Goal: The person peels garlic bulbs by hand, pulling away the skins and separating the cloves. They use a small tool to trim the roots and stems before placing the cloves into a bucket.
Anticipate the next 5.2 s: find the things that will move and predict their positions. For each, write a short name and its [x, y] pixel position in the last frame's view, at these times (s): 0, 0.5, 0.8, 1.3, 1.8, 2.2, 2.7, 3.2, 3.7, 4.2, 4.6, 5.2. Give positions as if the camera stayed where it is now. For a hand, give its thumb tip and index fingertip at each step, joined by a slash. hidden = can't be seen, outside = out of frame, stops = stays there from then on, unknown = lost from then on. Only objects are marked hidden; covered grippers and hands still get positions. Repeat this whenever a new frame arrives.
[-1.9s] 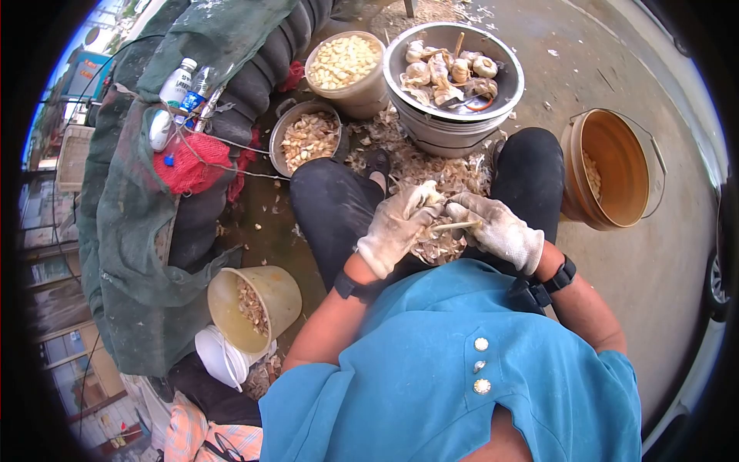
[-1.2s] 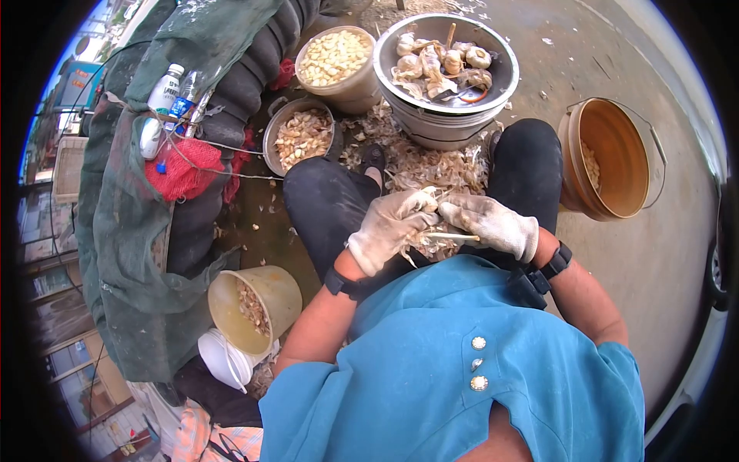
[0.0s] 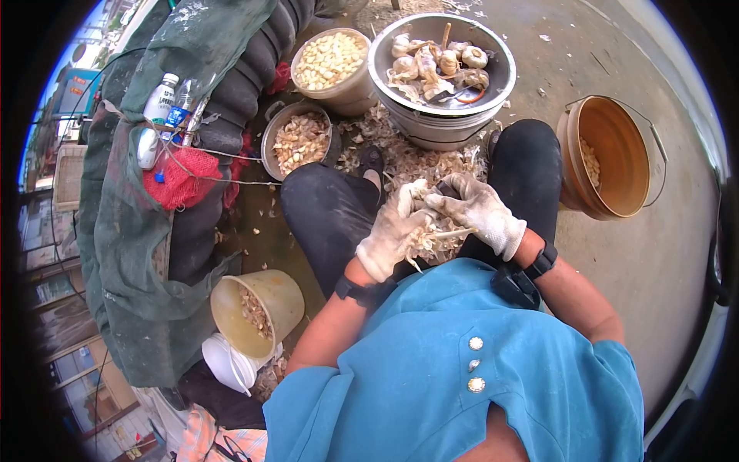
partly peeled garlic with long stem: [421, 209] [430, 207] [432, 206] [437, 209] [436, 203] [426, 193] [434, 185] hidden hidden hidden hidden hidden
small dark-handled knife: [446, 191] [450, 186] [454, 183] [458, 182] [540, 168] [589, 161] [632, 157] [491, 68] [435, 70] [435, 46] [423, 54] [410, 42]
garlic bulb with loose skin: [436, 88] [436, 88] [436, 88] [436, 88] [436, 88] [436, 88] [436, 88] [436, 88] [432, 87] [413, 68] [391, 47] [374, 47]
left hand: [427, 214]/[432, 185] [434, 212]/[444, 201] [439, 206]/[446, 195] [428, 207]/[440, 194] [431, 200]/[446, 187] [417, 189]/[432, 185] [429, 194]/[428, 188] [434, 139]/[418, 152] [410, 101]/[414, 96] [409, 63]/[409, 48] [390, 51]/[382, 41] [372, 43]/[362, 34]
right hand: [431, 200]/[439, 192] [435, 194]/[444, 193] [438, 192]/[447, 190] [448, 184]/[444, 191] [450, 177]/[448, 192] [471, 161]/[460, 176] [621, 138]/[619, 147] [475, 69]/[490, 76] [428, 75]/[437, 74] [418, 51]/[422, 57] [416, 24]/[414, 25] [392, 46]/[397, 47]

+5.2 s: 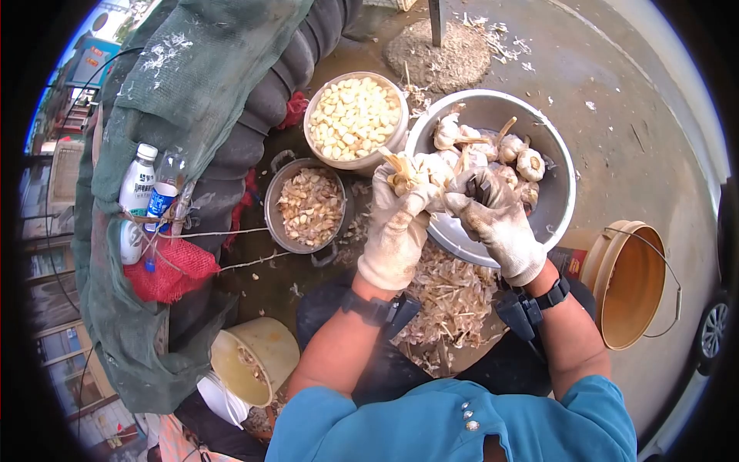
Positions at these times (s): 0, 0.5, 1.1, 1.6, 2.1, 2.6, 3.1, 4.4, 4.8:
small dark-handled knife: [476, 191] [465, 204] [485, 185] [469, 203] [500, 173] [506, 198] [511, 218] stops
garlic bulb with loose skin: [423, 177] [409, 179] [423, 207] [432, 233] [413, 209] [421, 195] [436, 199] [536, 155] [525, 153]
left hand: [425, 193]/[410, 153] [389, 176]/[403, 161] [384, 178]/[416, 173] [410, 197]/[435, 186] [381, 181]/[418, 179] [410, 185]/[422, 173] [418, 185]/[435, 178] [399, 172]/[386, 152] [480, 212]/[475, 202]
right hand: [451, 199]/[455, 194] [445, 218]/[447, 205] [461, 195]/[468, 187] [449, 222]/[444, 208] [482, 168]/[485, 174] [488, 172]/[498, 160] [443, 212]/[448, 186] [566, 146]/[520, 141] [554, 148]/[533, 134]

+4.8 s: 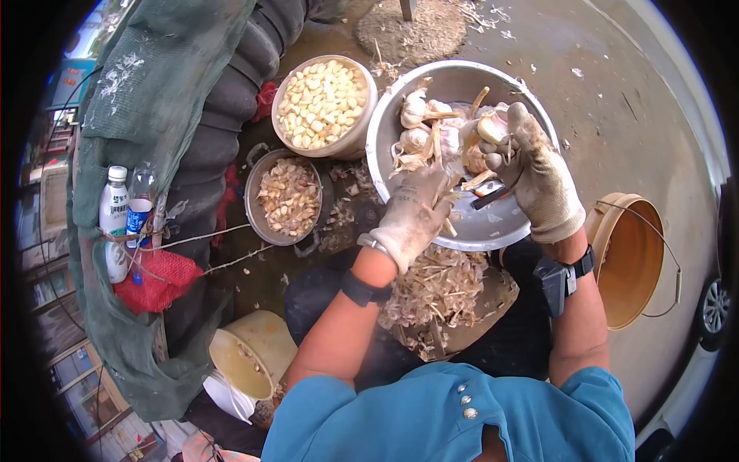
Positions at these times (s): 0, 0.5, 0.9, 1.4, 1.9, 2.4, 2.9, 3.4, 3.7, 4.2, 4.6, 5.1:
small dark-handled knife: [490, 198] [490, 198] [490, 198] [490, 198] [490, 198] [495, 198] [468, 195] [443, 232] [418, 321] [411, 400] [413, 420] [418, 417]
garlic bulb with loose skin: [494, 127] [435, 159] [423, 173] [402, 185] [404, 189] [392, 180] [393, 185] [386, 238] [381, 309] [388, 374] [394, 393] [398, 407]
left hand: [450, 194]/[445, 183] [443, 163]/[447, 144] [420, 177]/[436, 153] [392, 170]/[409, 164] [402, 178]/[411, 168] [387, 171]/[397, 162] [393, 179]/[397, 161] [378, 241]/[389, 213] [380, 322]/[392, 285] [394, 387]/[404, 359] [398, 404]/[409, 380] [397, 438]/[414, 413]
right hand: [527, 120]/[503, 105] [461, 149]/[448, 147] [461, 147]/[445, 150] [454, 147]/[442, 152] [427, 174]/[423, 176] [498, 199]/[491, 187] [476, 208]/[480, 195] [443, 242]/[441, 217] [427, 321]/[427, 289] [425, 385]/[423, 362] [424, 408]/[430, 387] [437, 404]/[420, 390]

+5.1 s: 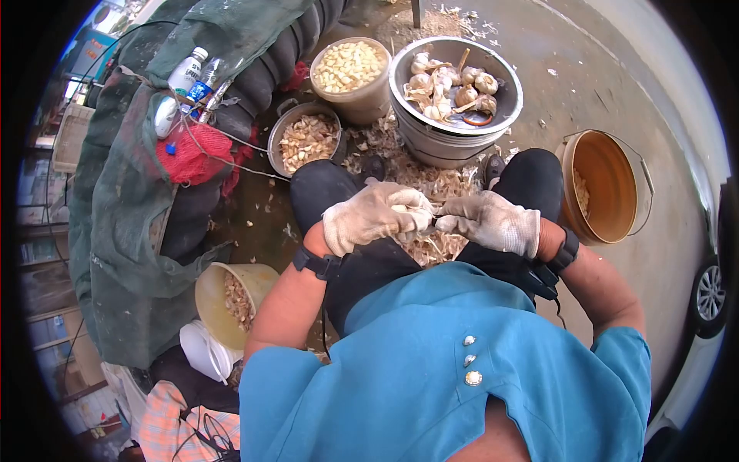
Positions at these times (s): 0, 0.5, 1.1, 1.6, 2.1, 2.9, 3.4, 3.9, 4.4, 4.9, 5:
garlic bulb with loose skin: [416, 215] [425, 217] [419, 216] [424, 225] [428, 226] [421, 226] [423, 229] [432, 217] [423, 226] [421, 231] [421, 232]
left hand: [419, 226]/[432, 217] [417, 218]/[434, 216] [425, 221]/[432, 216] [429, 223]/[437, 222] [425, 217]/[437, 209] [425, 213]/[430, 217] [428, 215]/[431, 225] [422, 204]/[435, 202] [421, 207]/[431, 214] [429, 209]/[438, 217] [428, 212]/[437, 220]
right hand: [452, 223]/[434, 212] [448, 219]/[438, 228] [449, 227]/[445, 219] [448, 234]/[438, 225] [449, 221]/[439, 222] [443, 231]/[437, 222] [444, 237]/[436, 228] [456, 214]/[448, 213] [455, 229]/[462, 220] [461, 237]/[458, 225] [460, 240]/[457, 227]

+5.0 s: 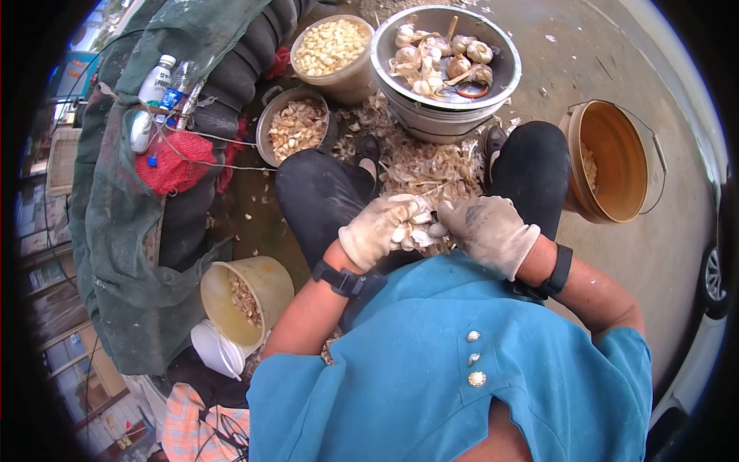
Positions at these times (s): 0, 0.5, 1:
garlic bulb with loose skin: [413, 225] [420, 241] [422, 232]
left hand: [418, 203]/[430, 210] [426, 225]/[428, 231] [423, 224]/[430, 221]
right hand: [457, 231]/[453, 217] [451, 243]/[451, 233] [445, 228]/[442, 223]

